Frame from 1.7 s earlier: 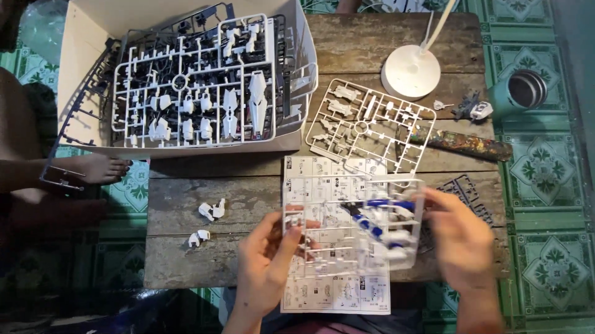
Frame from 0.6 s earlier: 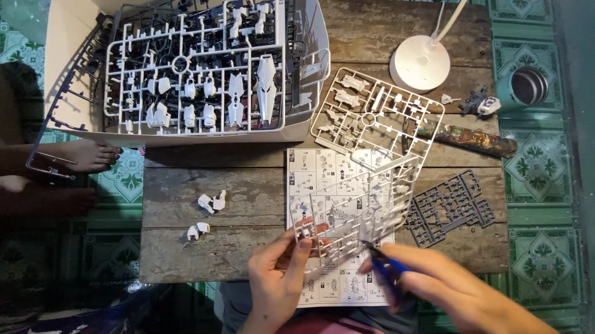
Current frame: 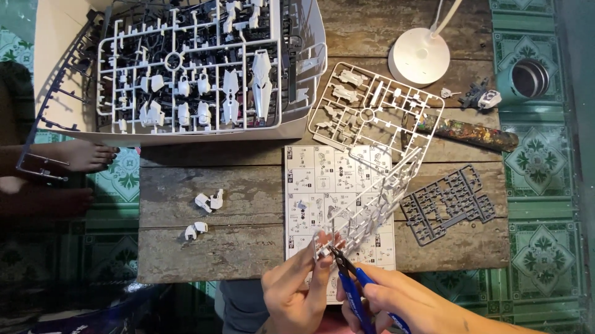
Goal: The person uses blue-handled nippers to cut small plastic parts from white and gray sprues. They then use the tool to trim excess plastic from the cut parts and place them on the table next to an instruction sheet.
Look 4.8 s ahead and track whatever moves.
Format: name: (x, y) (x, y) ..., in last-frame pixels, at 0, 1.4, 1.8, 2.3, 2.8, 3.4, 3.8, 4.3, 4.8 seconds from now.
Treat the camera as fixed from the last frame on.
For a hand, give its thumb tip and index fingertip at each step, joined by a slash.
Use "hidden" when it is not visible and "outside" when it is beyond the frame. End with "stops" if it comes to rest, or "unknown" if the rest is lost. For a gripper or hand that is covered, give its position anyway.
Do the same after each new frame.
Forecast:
white plastic sprue: (372, 202) (388, 206) (389, 211) (384, 205) (383, 206) (371, 241) (363, 279) (350, 282) (343, 275)
blue-handled nippers: (353, 281) hidden (371, 291) (370, 287) (372, 288) (498, 305) (469, 259) (407, 244) (401, 235)
left hand: (326, 262)/(321, 237) (340, 265)/(337, 238) (343, 268)/(338, 241) (343, 266)/(342, 245) (345, 265)/(343, 244) (323, 239)/(332, 223) (361, 244)/(361, 225) (372, 254)/(373, 219) (370, 242)/(374, 205)

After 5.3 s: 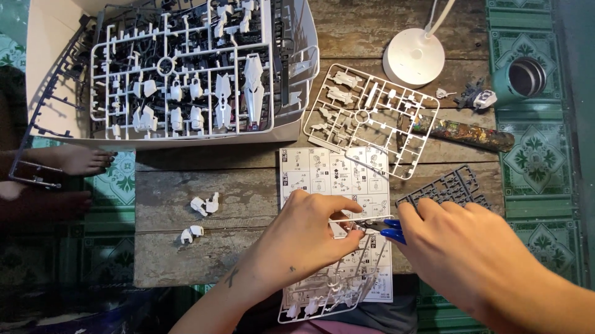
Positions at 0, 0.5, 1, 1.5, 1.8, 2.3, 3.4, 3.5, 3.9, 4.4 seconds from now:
white plastic sprue: (333, 272) (328, 273) (339, 240) (408, 133) (400, 129) (404, 136) stops
blue-handled nippers: (393, 230) (404, 238) (399, 205) (469, 85) (447, 94) (415, 277) (431, 271) (425, 269) (422, 269) (402, 269)
small white plastic part: hidden hidden (314, 183) (295, 191) (314, 214) (358, 242) (380, 275) (378, 275) (375, 270) (389, 281)
left hand: (359, 231)/(362, 208) (358, 227)/(362, 212) (317, 185)/(325, 176) (295, 202)/(300, 183) (316, 220)/(321, 204) (359, 249)/(367, 232) (375, 274)/(387, 263) (375, 275)/(384, 262) (380, 278)/(374, 265) (383, 291)/(392, 276)
right hand: (392, 240)/(418, 234) (416, 249)/(421, 235) (377, 234)/(365, 192) (439, 112)/(445, 94) (431, 96)/(437, 71) (375, 257)/(371, 240) (390, 272)/(380, 266) (388, 274)/(377, 267) (393, 273)/(379, 249) (390, 266)/(386, 229)

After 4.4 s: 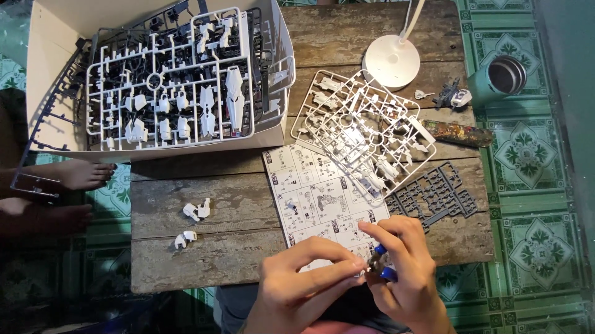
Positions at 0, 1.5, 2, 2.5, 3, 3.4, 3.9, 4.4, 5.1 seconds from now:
blue-handled nippers: (381, 263) (413, 270) (370, 268) (369, 271) (373, 273) (375, 275) (401, 271) (379, 272) (377, 276)
small white plastic part: (361, 272) (356, 269) (347, 283) (355, 283) (360, 287) stops
left hand: (356, 282)/(363, 267) (366, 281)/(357, 264) (365, 299)/(347, 274) (370, 302)/(350, 277) (356, 292)/(356, 280) (357, 295)/(359, 287) (360, 292)/(357, 280) stops
right hand: (371, 261)/(365, 226) (393, 268)/(383, 261) (361, 282)/(354, 237) (360, 291)/(352, 243) (358, 296)/(357, 241) (361, 297)/(358, 243) (383, 280)/(383, 253) (375, 290)/(357, 239) (373, 295)/(357, 251)

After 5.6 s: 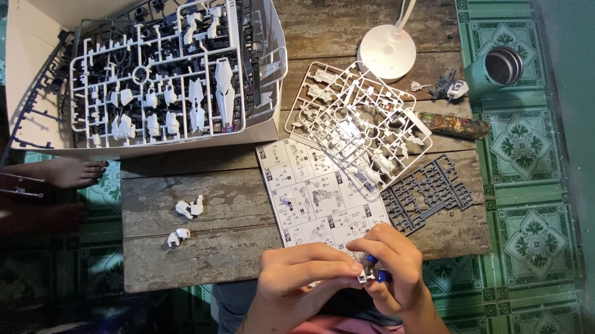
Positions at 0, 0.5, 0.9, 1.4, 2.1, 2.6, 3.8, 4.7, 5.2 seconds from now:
blue-handled nippers: (376, 269) (375, 267) (376, 266) (374, 263) (376, 265) (414, 270) (392, 298) (376, 273) (375, 272)
small white plastic part: (365, 276) (368, 273) (366, 269) (364, 267) (365, 268) (362, 267) (346, 267) (348, 278) (348, 278)
left hand: (351, 280)/(358, 273) (355, 278)/(360, 269) (353, 276)/(357, 265) (353, 279)/(354, 262) (358, 278)/(355, 263) (357, 275)/(356, 265) (347, 272)/(339, 262) (346, 281)/(342, 275) (345, 281)/(343, 275)
right hand: (371, 285)/(351, 249) (375, 281)/(347, 251) (372, 278)/(352, 246) (371, 277)/(352, 240) (372, 279)/(353, 244) (408, 277)/(389, 263) (376, 307)/(357, 271) (363, 286)/(357, 230) (362, 284)/(355, 232)

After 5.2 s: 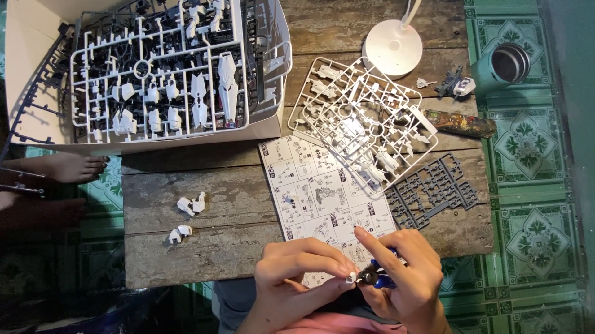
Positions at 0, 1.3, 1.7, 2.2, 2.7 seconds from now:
blue-handled nippers: (379, 272) (371, 235) (346, 243) stops
small white plastic part: (351, 277) (282, 207) (289, 177) hidden hidden
dark gray sprue: (431, 192) (431, 192) (431, 192) (441, 194) (424, 223)
left hand: (349, 281)/(346, 275) (280, 214)/(280, 211) (283, 190)/(285, 178) (332, 236)/(336, 225) (344, 251)/(350, 224)
right hand: (366, 284)/(359, 231) (359, 243)/(369, 219) (435, 201)/(444, 185) (459, 205)/(475, 193) (473, 227)/(486, 233)

